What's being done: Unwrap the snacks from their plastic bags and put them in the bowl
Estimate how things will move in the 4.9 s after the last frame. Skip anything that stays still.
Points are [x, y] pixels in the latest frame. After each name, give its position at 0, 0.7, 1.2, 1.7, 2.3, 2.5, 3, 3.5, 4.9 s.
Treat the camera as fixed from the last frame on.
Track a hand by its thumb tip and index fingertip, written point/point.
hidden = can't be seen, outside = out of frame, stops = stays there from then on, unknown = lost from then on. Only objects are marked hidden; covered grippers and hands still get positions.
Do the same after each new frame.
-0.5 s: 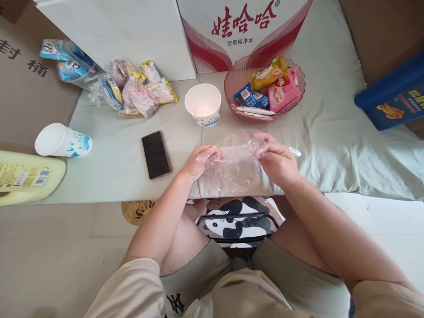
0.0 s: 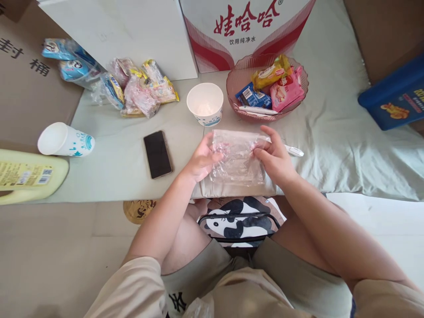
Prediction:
clear plastic bag: [237, 157] [236, 147] [248, 146] [241, 147] [242, 156] [246, 157] [203, 83] hidden hidden
clear plastic wrapper bag: [140, 96] [140, 96] [140, 96] [140, 96] [140, 96] [140, 96] [140, 96] hidden [231, 169]
salmon-pink snack packet: [140, 97] [140, 97] [140, 97] [140, 97] [140, 97] [140, 97] [140, 97] hidden [231, 171]
left hand: [226, 155]/[220, 138] [221, 147]/[217, 144] [218, 148]/[209, 143] [243, 158]/[239, 145] [249, 162]/[242, 157] [247, 165]/[237, 157] [199, 100]/[200, 95] [212, 101]/[210, 102] [229, 172]/[234, 155]
right hand: [252, 149]/[258, 129] [253, 149]/[254, 147] [256, 145]/[266, 138] [241, 159]/[246, 161] [244, 157]/[250, 142] [247, 154]/[252, 152] [256, 146]/[257, 150] [252, 144]/[252, 149] [240, 158]/[241, 158]

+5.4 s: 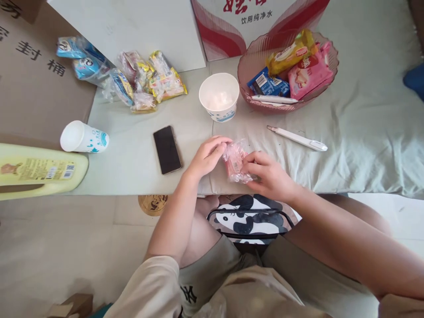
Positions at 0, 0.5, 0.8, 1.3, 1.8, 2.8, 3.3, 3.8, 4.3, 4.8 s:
clear plastic wrapper bag: [237, 161] [239, 163] [238, 163] [241, 161] [245, 154] [235, 135] [220, 131] [247, 143] [252, 147] [241, 150]
salmon-pink snack packet: [236, 163] [236, 164] [236, 164] [241, 162] [245, 155] [235, 137] [220, 132] [247, 145] [246, 150] [246, 151]
white utility knife: [297, 138] [297, 138] [297, 138] [297, 138] [297, 138] [252, 149] [258, 148] [291, 134] [299, 138] [299, 138]
left hand: [228, 145]/[234, 145] [240, 163]/[242, 153] [240, 163]/[243, 154] [240, 162]/[246, 150] [245, 161]/[240, 139] [242, 146]/[220, 135] [217, 133]/[200, 128] [246, 149]/[229, 138] [217, 142]/[211, 131] [221, 145]/[214, 129]
right hand: [245, 178]/[239, 176] [246, 170]/[244, 170] [246, 166]/[246, 147] [244, 162]/[245, 144] [254, 154]/[251, 139] [251, 154]/[249, 151] [260, 152]/[258, 149] [284, 139]/[281, 124] [286, 139]/[281, 134] [275, 146]/[272, 146]

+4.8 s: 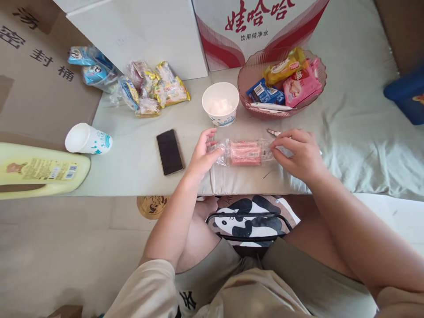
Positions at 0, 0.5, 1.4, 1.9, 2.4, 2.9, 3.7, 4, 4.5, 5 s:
clear plastic wrapper bag: [241, 152] [235, 156] [237, 158] [233, 156] [229, 165] [229, 166] [242, 163] [233, 158] [240, 149] [231, 151]
salmon-pink snack packet: [245, 153] [244, 156] [245, 161] [245, 167] [254, 179] [270, 94] stops
left hand: [222, 147]/[216, 133] [214, 141]/[212, 147] [215, 131]/[221, 145] [200, 128]/[208, 138] [190, 120]/[199, 134] [203, 118]/[211, 135] [207, 123]/[213, 139] [198, 126]/[208, 137] [223, 170]/[228, 163] [212, 154]/[218, 152]
right hand: [272, 149]/[269, 148] [263, 174]/[263, 177] [247, 166]/[245, 149] [254, 171]/[246, 156] [266, 179]/[264, 153] [274, 91]/[276, 83] [268, 170]/[262, 154] [259, 179]/[260, 180] [267, 157]/[270, 160] [246, 181]/[242, 171]

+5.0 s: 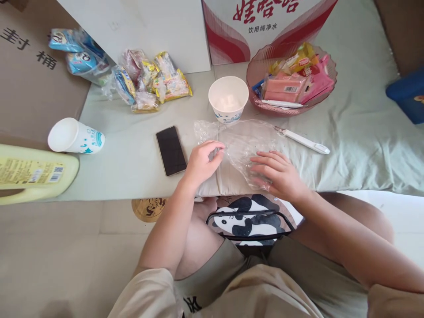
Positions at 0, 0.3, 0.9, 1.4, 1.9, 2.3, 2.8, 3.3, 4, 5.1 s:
clear plastic wrapper bag: [240, 148] [248, 141] [247, 155] [245, 151] [248, 149] [248, 149] [247, 149] [242, 163] [251, 179] [251, 155]
left hand: [220, 152]/[226, 149] [219, 156]/[226, 151] [212, 148]/[212, 150] [207, 134]/[205, 143] [208, 139]/[205, 141] [207, 137]/[209, 139] [209, 139]/[207, 139] [215, 142]/[209, 127] [243, 160]/[236, 141] [247, 155]/[244, 151]
right hand: [256, 180]/[252, 170] [292, 141]/[282, 152] [287, 141]/[281, 153] [297, 134]/[284, 147] [302, 129]/[290, 139] [289, 140]/[292, 130] [288, 144]/[293, 126] [275, 172]/[270, 143] [253, 173]/[261, 181] [266, 156]/[260, 159]

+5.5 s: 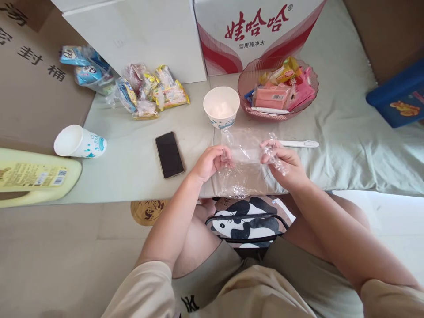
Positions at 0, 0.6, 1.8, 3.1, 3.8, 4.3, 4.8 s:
clear plastic wrapper bag: [245, 161] [243, 166] [242, 160] [256, 145] [254, 155] [244, 126] hidden
left hand: [229, 150]/[227, 159] [229, 163]/[230, 155] [231, 152]/[232, 149] [224, 151]/[220, 148] [246, 151]/[249, 152] [229, 146]/[229, 154] [210, 151]/[210, 162]
right hand: [260, 157]/[259, 165] [251, 161]/[257, 139] [251, 157]/[254, 156] [267, 144]/[274, 145] [250, 157]/[259, 151] [234, 127]/[254, 132] unknown

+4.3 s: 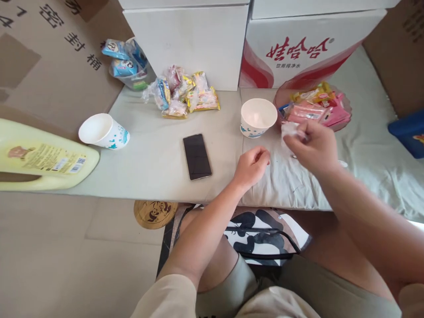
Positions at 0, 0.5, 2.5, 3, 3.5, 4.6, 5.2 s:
white utility knife: [324, 159] [324, 159] [324, 159] [324, 159] [324, 159] [324, 159] [310, 156]
yellow snack packet in clear bag: [203, 100] [203, 100] [203, 100] [203, 100] [203, 100] [259, 164] [248, 156]
left hand: [268, 153]/[267, 161] [253, 155]/[252, 166] unknown

